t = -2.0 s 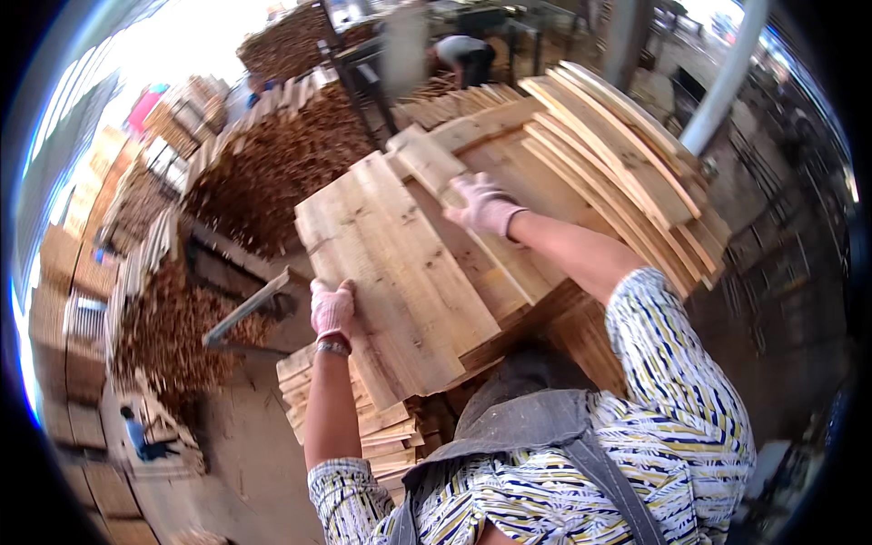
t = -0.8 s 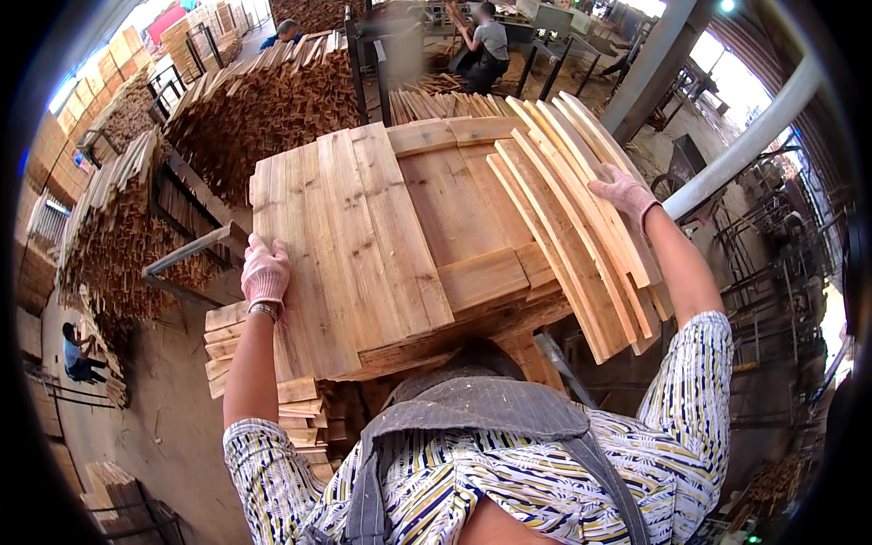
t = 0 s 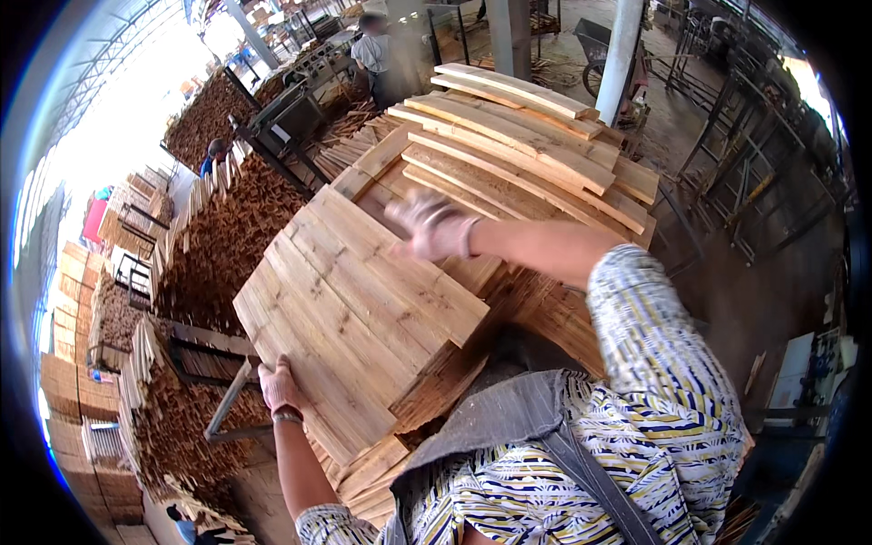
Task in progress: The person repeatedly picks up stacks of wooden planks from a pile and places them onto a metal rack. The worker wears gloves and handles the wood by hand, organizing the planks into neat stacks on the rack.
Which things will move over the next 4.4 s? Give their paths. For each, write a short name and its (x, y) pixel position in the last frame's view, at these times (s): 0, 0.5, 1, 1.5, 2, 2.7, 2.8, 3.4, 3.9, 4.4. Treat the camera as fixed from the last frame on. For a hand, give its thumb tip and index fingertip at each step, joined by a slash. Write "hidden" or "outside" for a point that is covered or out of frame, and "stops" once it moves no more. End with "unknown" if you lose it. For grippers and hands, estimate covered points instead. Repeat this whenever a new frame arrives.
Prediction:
light wooden plank: (402, 262) (366, 276) stops
small bunch of wooden planks: (511, 204) (511, 204) (534, 218) (384, 291) (362, 336) (359, 327) (352, 335) (351, 311) (352, 309) (349, 316)
knotty wooden plank: hidden hidden (545, 143) (524, 107) (438, 221) (438, 237) (428, 231) stops
tan wooden plank: hidden hidden hidden hidden hidden hidden hidden (532, 144) (534, 169) (513, 184)
left hand: (281, 354)/(266, 361) (447, 258)/(416, 233) (499, 183)/(468, 195) (309, 240)/(320, 235) (305, 301)/(300, 296) (300, 290)/(292, 287) (295, 302)/(288, 297) (294, 279)/(290, 274) (300, 281)/(294, 275) (299, 293)/(291, 286)
right hand: (394, 251)/(395, 207) (531, 142)/(515, 97) (519, 158)/(512, 116) (525, 111)/(519, 76) (451, 212)/(456, 175) (449, 218)/(450, 194) (448, 223)/(442, 199) (520, 151)/(508, 93) (517, 133)/(499, 112) (514, 217)/(508, 155)

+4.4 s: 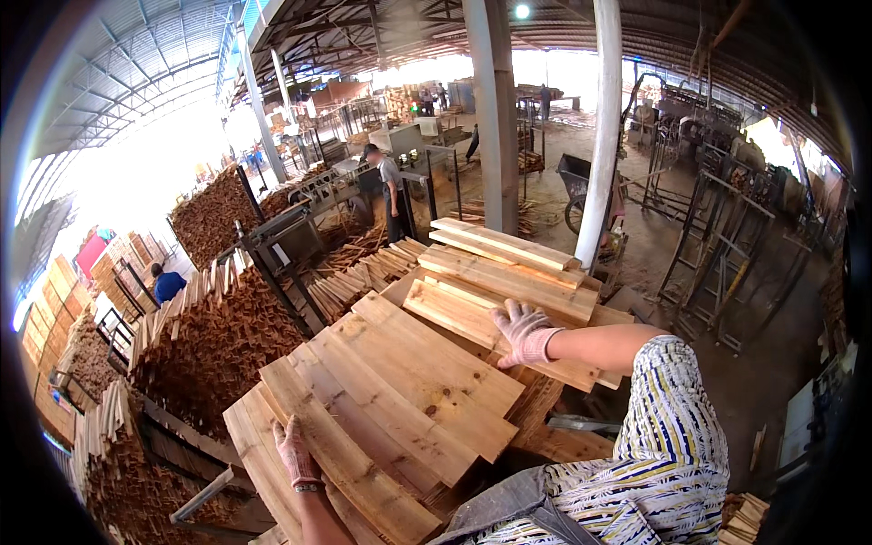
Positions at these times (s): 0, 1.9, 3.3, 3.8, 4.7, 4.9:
small bunch of wooden planks: (341, 450) (330, 470) (343, 451) stops
tan wooden plank: (501, 334) (424, 375) (424, 375) (424, 375) hidden hidden
stack of several wooden planks: (507, 266) (507, 266) (528, 253) (518, 252) (439, 356) (437, 363)
smooth wooden plank: hidden hidden hidden (484, 250) (493, 307) (498, 294)
left hand: (291, 419)/(283, 411) (277, 437)/(269, 428) (485, 300)/(486, 304) (501, 282)/(492, 287) (394, 357)/(396, 359) (389, 351)/(392, 353)
right hand: (503, 365)/(497, 308) (445, 325)/(443, 313) (481, 265)/(484, 235) (478, 270)/(476, 246) (492, 334)/(484, 294) (503, 310)/(492, 279)

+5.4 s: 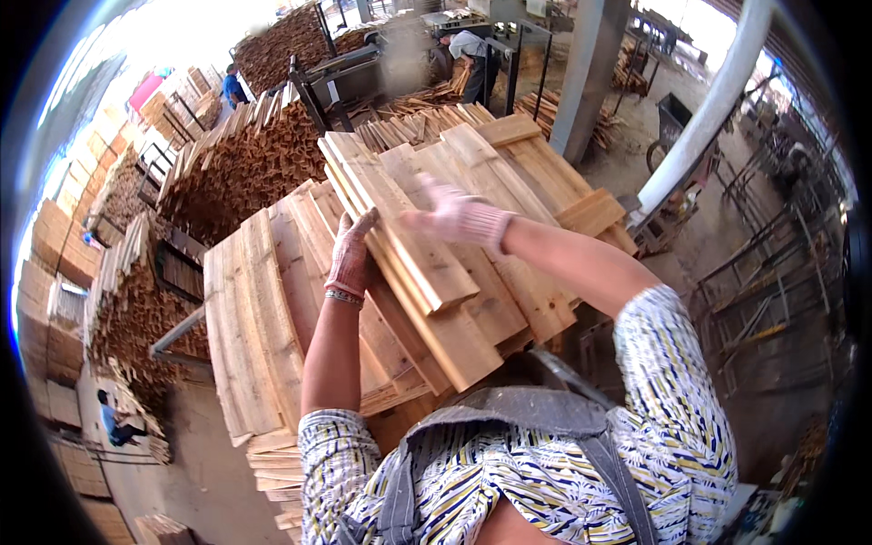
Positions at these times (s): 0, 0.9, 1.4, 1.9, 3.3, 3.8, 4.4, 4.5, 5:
small bunch of wooden planks: (270, 313) (270, 313) (270, 313) (270, 313) (285, 309) (277, 306) (206, 327) (225, 335) (313, 320)
stack of several wooden planks: (402, 245) (401, 266) (397, 285) (413, 294) hidden hidden hidden hidden hidden
smooth wooden plank: (511, 198) (552, 187) (534, 195) (534, 195) (534, 195) (534, 195) hidden hidden hidden
reddish wooden plank: hidden hidden hidden hidden (357, 269) (359, 250) (406, 303) (444, 308) (463, 300)
left hand: (375, 214)/(371, 205) (358, 222)/(362, 201) (359, 243)/(362, 227) (394, 228)/(386, 211) (277, 285)/(253, 282) (264, 284)/(257, 280) (224, 380)/(186, 321) (238, 394)/(191, 327) (301, 366)/(283, 304)
right hand: (407, 228)/(431, 181) (549, 215)/(553, 179) (567, 203)/(572, 179) (425, 266)/(435, 224) (358, 278)/(341, 226) (352, 270)/(345, 211) (442, 307)/(397, 266) (480, 312)/(426, 279) (570, 220)/(540, 171)

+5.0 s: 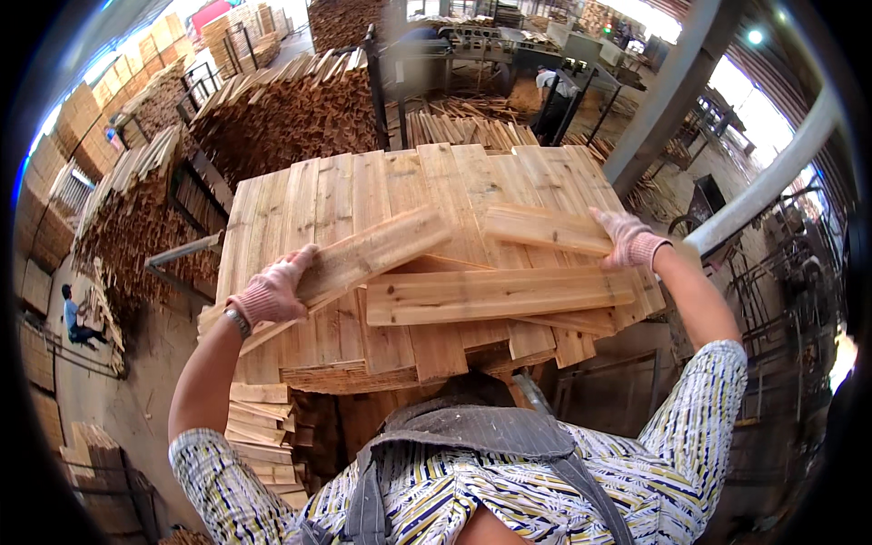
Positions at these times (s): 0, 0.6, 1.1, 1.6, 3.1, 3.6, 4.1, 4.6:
long wooden plank: (347, 259) (354, 202) (345, 178) (318, 169) (306, 172) stops
flat wooden plank: (572, 234) (612, 274) (528, 185) (515, 149) stops
wooden plank with dark marks: (293, 316) (346, 298) (346, 298) (346, 298) (246, 236) (163, 313) (213, 407) (292, 417)
reddish wooden plank: (497, 294) (497, 294) (497, 294) (497, 294) (577, 349) (556, 364) (508, 344) (534, 395)
left hand: (307, 308)/(312, 240) (361, 209)/(361, 174) (324, 189)/(331, 155) (299, 191)/(306, 149) (238, 250)/(244, 245) (136, 313)/(170, 274) (174, 401)/(195, 373) (265, 400)/(280, 397)
right hand: (607, 262)/(595, 210) (637, 301)/(620, 254) (556, 199)/(525, 165) (513, 157)/(492, 139) (586, 342)/(601, 352) (580, 337)/(574, 339) (542, 327)/(539, 324) (565, 372)/(565, 373)

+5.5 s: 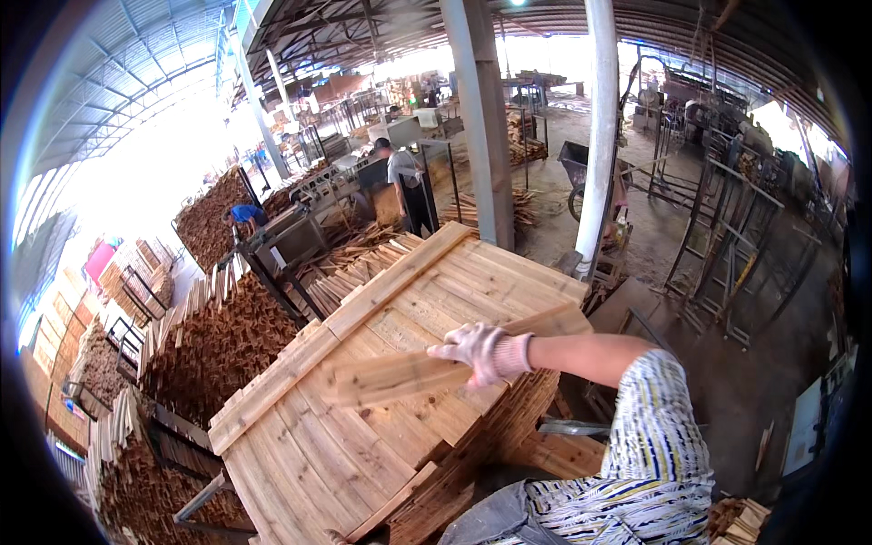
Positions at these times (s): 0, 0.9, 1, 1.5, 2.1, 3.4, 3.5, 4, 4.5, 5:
wooden plank with dark marks: (375, 518) (362, 513) (352, 504) (351, 507) (353, 497) (374, 482) stops
reddish wooden plank: (456, 361) (436, 364) (436, 356) (447, 369) (477, 341) (478, 364) stops
narrow wooden plank: hidden hidden hidden hidden hidden (302, 461) (318, 457) (267, 489) (280, 492) (297, 499)
left hand: (343, 515)/(313, 504) (377, 529)/(331, 500) (358, 508)/(326, 486) (372, 529)/(334, 487) (359, 533)/(322, 486) (316, 452)/(279, 455) (335, 454)/(292, 454) (293, 490)/(246, 483) (303, 491)/(263, 490) (415, 490)/(371, 490)
right hand: (469, 387)/(435, 347) (454, 383)/(408, 359) (455, 381)/(415, 350) (477, 366)/(429, 339) (512, 332)/(459, 322) (414, 410)/(390, 379) (435, 425)/(409, 399) (476, 467)/(450, 450) (474, 507)/(448, 492) (495, 490)/(481, 492)

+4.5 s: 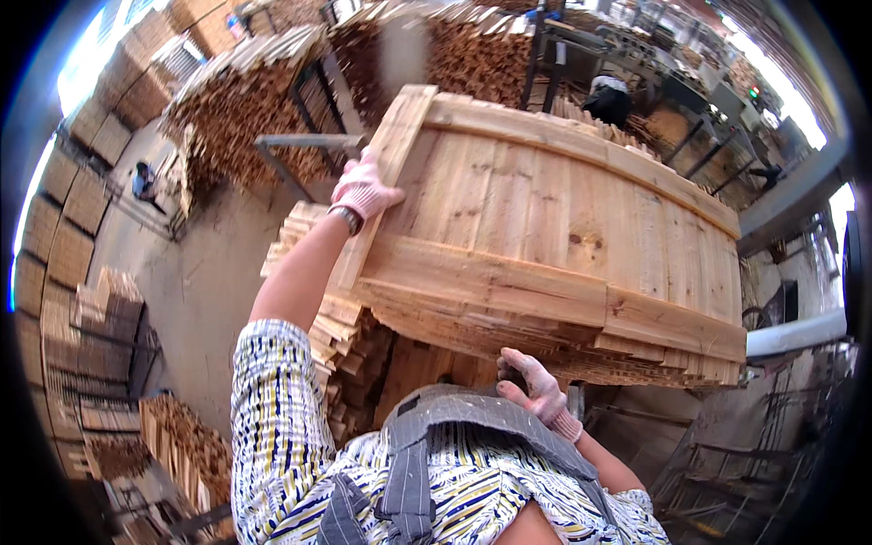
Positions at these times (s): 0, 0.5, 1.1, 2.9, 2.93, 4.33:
narrow wooden plank: (381, 180) (401, 200) stops
thick bundle of wooden planks: hidden (313, 263) (313, 263) (345, 257) (343, 257) (301, 334)
left hand: (403, 202)/(369, 163) (511, 328)/(486, 278) (373, 403)/(371, 398) (351, 280)/(357, 290) (350, 278)/(356, 290) (333, 374)/(344, 379)
right hand: (502, 395)/(506, 357) (515, 396)/(504, 381) (423, 371)/(435, 378) (378, 247)/(389, 250) (377, 246)/(388, 252) (341, 356)/(364, 367)

